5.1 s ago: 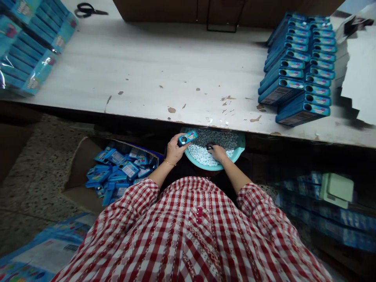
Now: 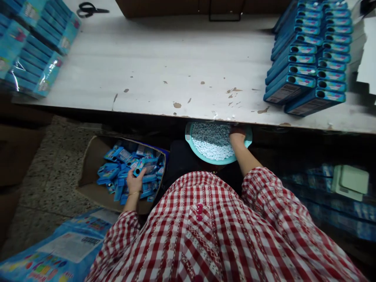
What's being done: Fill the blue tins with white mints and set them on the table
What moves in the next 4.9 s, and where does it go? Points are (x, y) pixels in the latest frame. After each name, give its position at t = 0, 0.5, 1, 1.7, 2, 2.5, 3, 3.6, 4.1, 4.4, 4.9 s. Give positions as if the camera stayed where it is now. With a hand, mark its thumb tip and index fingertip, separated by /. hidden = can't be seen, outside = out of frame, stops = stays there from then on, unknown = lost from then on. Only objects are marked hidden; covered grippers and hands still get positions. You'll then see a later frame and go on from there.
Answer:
metal scoop: hidden hidden hidden (218, 140) (214, 141) (228, 137) (222, 136) (234, 141) (219, 137) (225, 133) (224, 132)
blue mint tin: (139, 168) (170, 146) (171, 150) (191, 157) (190, 148) (211, 137) (210, 138) (207, 136) (198, 134) (206, 135) (209, 136)
left hand: (145, 169)/(136, 168) (164, 144)/(164, 141) (166, 147)/(165, 145) (191, 158)/(188, 150) (190, 149)/(186, 141) (211, 141)/(211, 133) (212, 143)/(212, 134) (208, 141)/(205, 132) (200, 139)/(196, 132) (206, 139)/(205, 131) (210, 140)/(209, 132)

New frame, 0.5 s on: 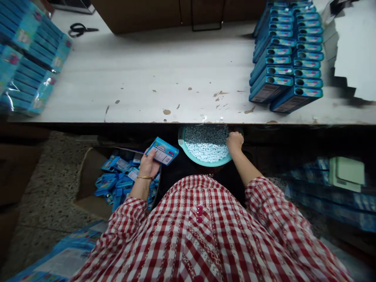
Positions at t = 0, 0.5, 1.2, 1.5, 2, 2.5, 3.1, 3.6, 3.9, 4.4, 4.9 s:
metal scoop: hidden hidden (212, 142) (207, 143) (218, 138) (212, 138) (226, 141) (212, 139) (216, 134) (213, 134) (209, 143)
blue mint tin: (163, 152) (164, 156) (184, 161) (182, 152) (203, 139) (202, 141) (198, 139) (190, 138) (198, 137) (201, 139) (185, 136)
left hand: (155, 150)/(157, 147) (158, 152)/(158, 151) (184, 162)/(181, 154) (182, 153)/(178, 146) (203, 144)/(203, 135) (204, 145)/(204, 137) (200, 144)/(197, 135) (191, 143)/(188, 136) (198, 142)/(197, 134) (202, 143)/(200, 135) (187, 140)/(182, 134)

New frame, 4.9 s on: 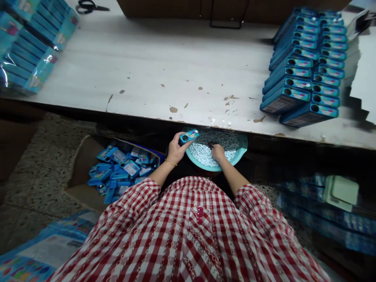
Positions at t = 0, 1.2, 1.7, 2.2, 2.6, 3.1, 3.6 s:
metal scoop: (211, 146) (224, 146) (210, 143) (215, 142) (221, 135) (205, 140) (211, 133)
blue mint tin: (189, 137) (199, 140) (189, 136) (204, 143) (199, 141) (207, 146) (218, 141)
left hand: (191, 141)/(186, 134) (198, 145)/(196, 137) (190, 141)/(186, 134) (203, 146)/(203, 138) (199, 146)/(197, 138) (209, 148)/(208, 141) (219, 144)/(217, 128)
right hand: (212, 148)/(208, 145) (236, 149)/(229, 147) (220, 147)/(216, 144) (228, 145)/(221, 146) (226, 141)/(226, 134) (218, 146)/(213, 141) (227, 142)/(220, 129)

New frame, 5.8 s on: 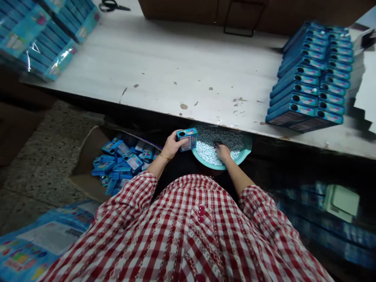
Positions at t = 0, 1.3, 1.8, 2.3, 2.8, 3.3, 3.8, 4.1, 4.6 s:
metal scoop: (216, 145) (227, 148) (216, 144) (219, 140) (226, 148) (218, 146) (228, 149) (216, 145) (223, 141)
blue mint tin: (187, 139) (200, 136) (194, 132) (209, 140) (200, 136) (201, 138) (199, 139) (194, 135) (194, 135)
left hand: (188, 140)/(185, 132) (201, 141)/(198, 133) (196, 138)/(192, 130) (207, 144)/(209, 135) (201, 142)/(199, 133) (201, 146)/(198, 136) (200, 146)/(196, 136) (197, 143)/(192, 134) (195, 141)/(191, 133)
right hand: (214, 148)/(214, 144) (234, 153)/(231, 149) (224, 151)/(222, 145) (226, 145)/(224, 143) (232, 151)/(229, 148) (224, 150)/(221, 146) (236, 152)/(232, 149) (218, 148)/(216, 146) (228, 148)/(226, 142)

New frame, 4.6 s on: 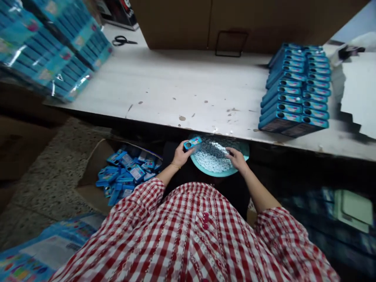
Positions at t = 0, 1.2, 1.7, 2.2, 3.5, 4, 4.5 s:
metal scoop: (220, 148) (217, 153) (219, 149) (215, 147) hidden (224, 149) (225, 154)
blue mint tin: (192, 143) (198, 147) (196, 145) (206, 148) hidden (236, 103) (236, 103)
blue mint tin: hidden hidden hidden hidden (149, 164) (148, 161) (173, 177)
left hand: (194, 148)/(190, 141) (198, 151)/(195, 144) (197, 149)/(194, 141) (203, 152)/(205, 144) (151, 159)/(145, 161) (147, 156)/(142, 155) (177, 182)/(175, 168)

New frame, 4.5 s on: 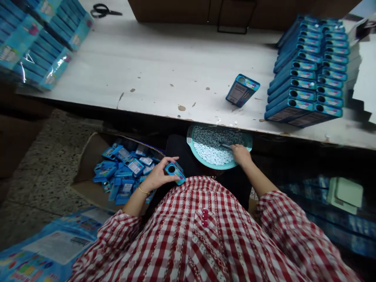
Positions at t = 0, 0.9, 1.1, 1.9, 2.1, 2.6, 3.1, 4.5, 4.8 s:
metal scoop: (227, 146) (224, 140) (224, 140) (213, 145) (213, 144) (222, 141) (235, 144) (224, 140) (220, 147)
blue mint tin: (175, 172) (210, 139) (211, 140) (191, 138) (191, 136) (208, 140) (203, 138) (205, 141) (199, 141)
left hand: (179, 177)/(176, 163) (210, 145)/(209, 136) (212, 146)/(210, 137) (193, 142)/(186, 135) (193, 141)/(187, 134) (208, 144)/(207, 136) (203, 143)/(199, 135) (205, 145)/(204, 137) (198, 144)/(195, 137)
right hand: (231, 151)/(228, 149) (237, 146)/(231, 140) (233, 144)/(229, 141) (212, 148)/(210, 143) (221, 150)/(218, 143) (233, 145)/(227, 140) (242, 150)/(238, 144) (237, 146)/(233, 141) (225, 151)/(223, 147)

